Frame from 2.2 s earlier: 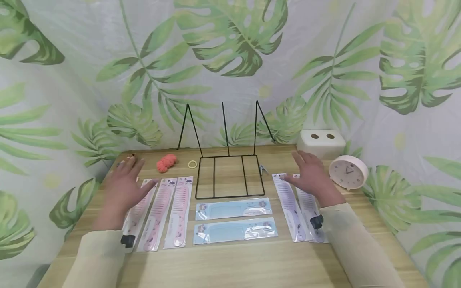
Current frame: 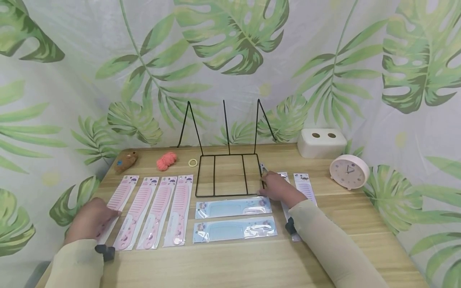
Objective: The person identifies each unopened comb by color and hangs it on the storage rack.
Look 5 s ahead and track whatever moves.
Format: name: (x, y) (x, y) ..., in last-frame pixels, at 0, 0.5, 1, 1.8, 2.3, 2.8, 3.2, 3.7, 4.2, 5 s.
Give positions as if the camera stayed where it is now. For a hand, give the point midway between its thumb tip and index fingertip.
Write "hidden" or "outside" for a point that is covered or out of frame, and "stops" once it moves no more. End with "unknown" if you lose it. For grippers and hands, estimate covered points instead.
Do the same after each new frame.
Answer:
pink comb in clear packaging: hidden hidden hidden (148, 162) (166, 176) (164, 178) (165, 177) (166, 174) (179, 149) (192, 136)

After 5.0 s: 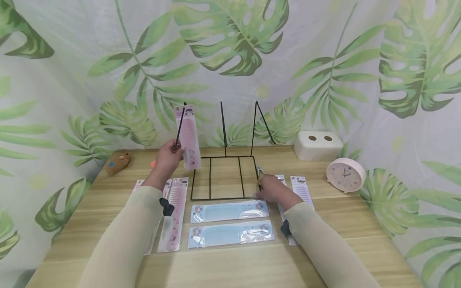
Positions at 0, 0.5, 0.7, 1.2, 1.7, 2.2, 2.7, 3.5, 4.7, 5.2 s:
pink comb in clear packaging: (138, 185) (138, 185) (138, 185) (138, 185) (138, 185) (131, 216) (132, 217) (128, 213) (136, 178) (159, 182)
left hand: (177, 147) (179, 147) (178, 149) (173, 150) (144, 181) (122, 208) (122, 211) (118, 206) (125, 177) (147, 183)

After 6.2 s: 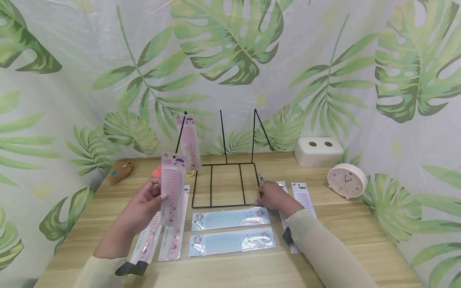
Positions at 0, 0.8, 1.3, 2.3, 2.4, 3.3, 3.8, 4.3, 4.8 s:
pink comb in clear packaging: (172, 189) (181, 164) (186, 153) (189, 143) stops
pink comb in clear packaging: (148, 238) (148, 238) (148, 238) (148, 238) (148, 238) (148, 238) (155, 220) (148, 221) (141, 220)
left hand: (161, 189) (166, 165) (170, 155) (177, 155) (177, 156) (164, 193) (145, 218) (136, 220) (131, 209)

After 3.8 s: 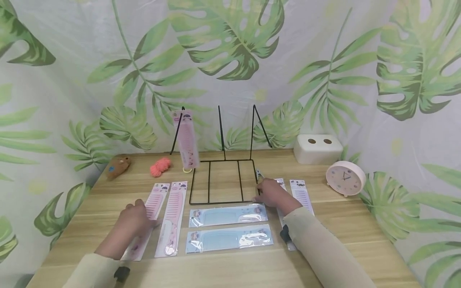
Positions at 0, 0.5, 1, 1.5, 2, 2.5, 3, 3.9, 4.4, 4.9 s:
pink comb in clear packaging: (148, 219) (141, 220) (135, 219) (130, 202) (141, 183) (169, 187) (172, 186) (182, 158) (184, 149) (186, 141)
left hand: (142, 214) (133, 217) (128, 205) (120, 192) (135, 180) (159, 184) (162, 183) (168, 160) (171, 153) (173, 152)

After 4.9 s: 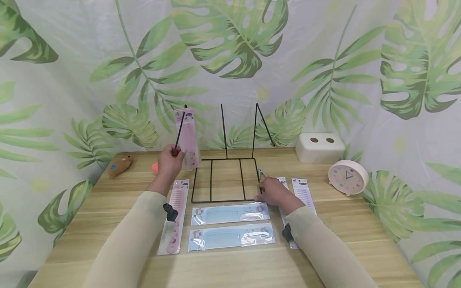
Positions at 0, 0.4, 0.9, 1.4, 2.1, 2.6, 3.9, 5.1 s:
pink comb in clear packaging: (174, 218) (174, 218) (174, 218) (171, 218) (157, 219) (152, 217) (160, 185) (174, 178)
left hand: (175, 151) (175, 152) (175, 164) (168, 202) (149, 207) (145, 200) (148, 182) (159, 175)

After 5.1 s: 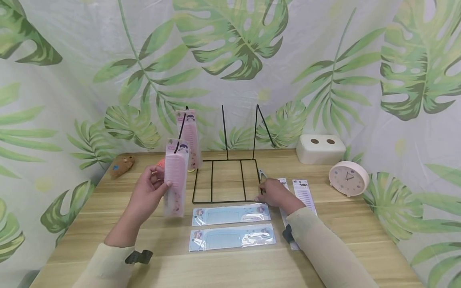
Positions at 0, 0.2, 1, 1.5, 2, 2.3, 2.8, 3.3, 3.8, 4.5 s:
pink comb in clear packaging: (176, 178) (179, 170) (187, 151) (190, 144) stops
left hand: (161, 175) (164, 168) (172, 150) (176, 150) (176, 153) (175, 155) (177, 163) (188, 185) (190, 191) (190, 193)

